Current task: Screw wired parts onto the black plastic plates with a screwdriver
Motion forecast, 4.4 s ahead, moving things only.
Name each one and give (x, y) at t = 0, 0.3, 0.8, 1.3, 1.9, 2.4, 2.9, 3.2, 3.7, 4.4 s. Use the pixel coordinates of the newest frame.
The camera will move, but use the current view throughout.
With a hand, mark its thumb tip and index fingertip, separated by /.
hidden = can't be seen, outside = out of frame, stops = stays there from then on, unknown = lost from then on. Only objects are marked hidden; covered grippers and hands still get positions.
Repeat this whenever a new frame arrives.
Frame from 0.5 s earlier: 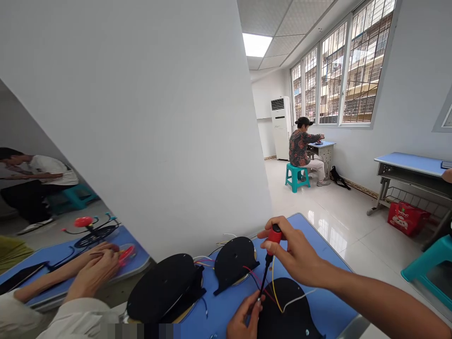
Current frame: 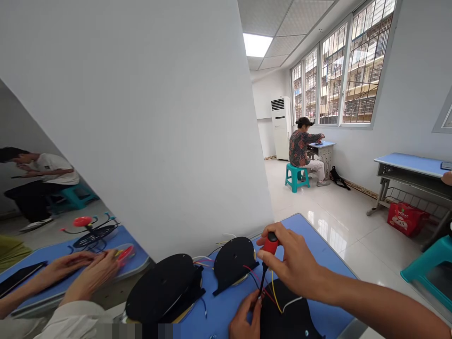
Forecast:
red-handled screwdriver: (267, 256) (263, 256) (265, 249) (257, 250) (258, 248) (263, 253) (262, 258) (260, 260) (259, 261) (263, 260)
black plastic plate with wired part: (285, 313) (290, 317) (289, 308) (289, 304) (289, 304) (285, 305) stops
left hand: (258, 296)/(260, 292) (268, 288)/(273, 285) (272, 282)/(276, 280) (269, 282)/(272, 281) (271, 284)/(274, 281) (274, 290)/(274, 281) stops
right hand: (261, 251)/(261, 240) (251, 258)/(249, 246) (255, 250)/(252, 239) (245, 254)/(241, 239) (243, 248)/(243, 232) (247, 256)/(253, 242) (251, 255)/(247, 251) (251, 259)/(249, 255) (248, 262)/(246, 255) (248, 268)/(254, 255)

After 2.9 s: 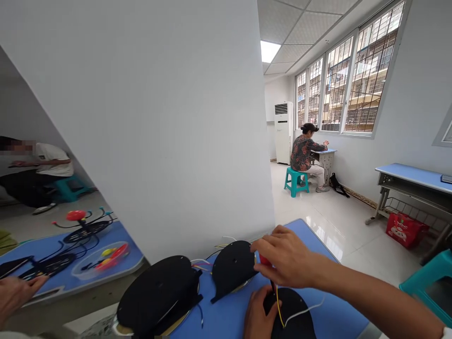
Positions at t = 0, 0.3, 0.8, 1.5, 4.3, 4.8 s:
red-handled screwdriver: (267, 265) (265, 266) (265, 267) (268, 267) (326, 296) (321, 306)
black plastic plate with wired part: (290, 316) (290, 317) (291, 318) (292, 317) (299, 319) (299, 323)
right hand: (256, 261)/(252, 257) (256, 265)/(254, 261) (253, 268)/(251, 261) (253, 275)/(258, 261) (325, 303)/(315, 289) (316, 313)/(307, 308)

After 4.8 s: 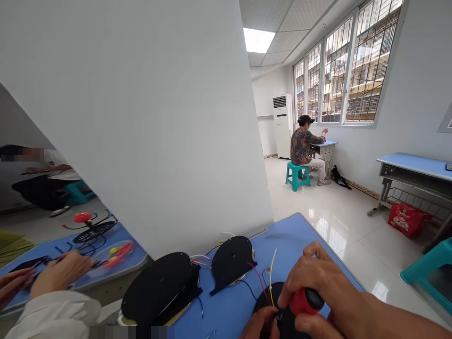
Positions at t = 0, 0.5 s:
red-handled screwdriver: (300, 304) (302, 278)
right hand: (294, 312)/(286, 306) (293, 283)/(284, 285)

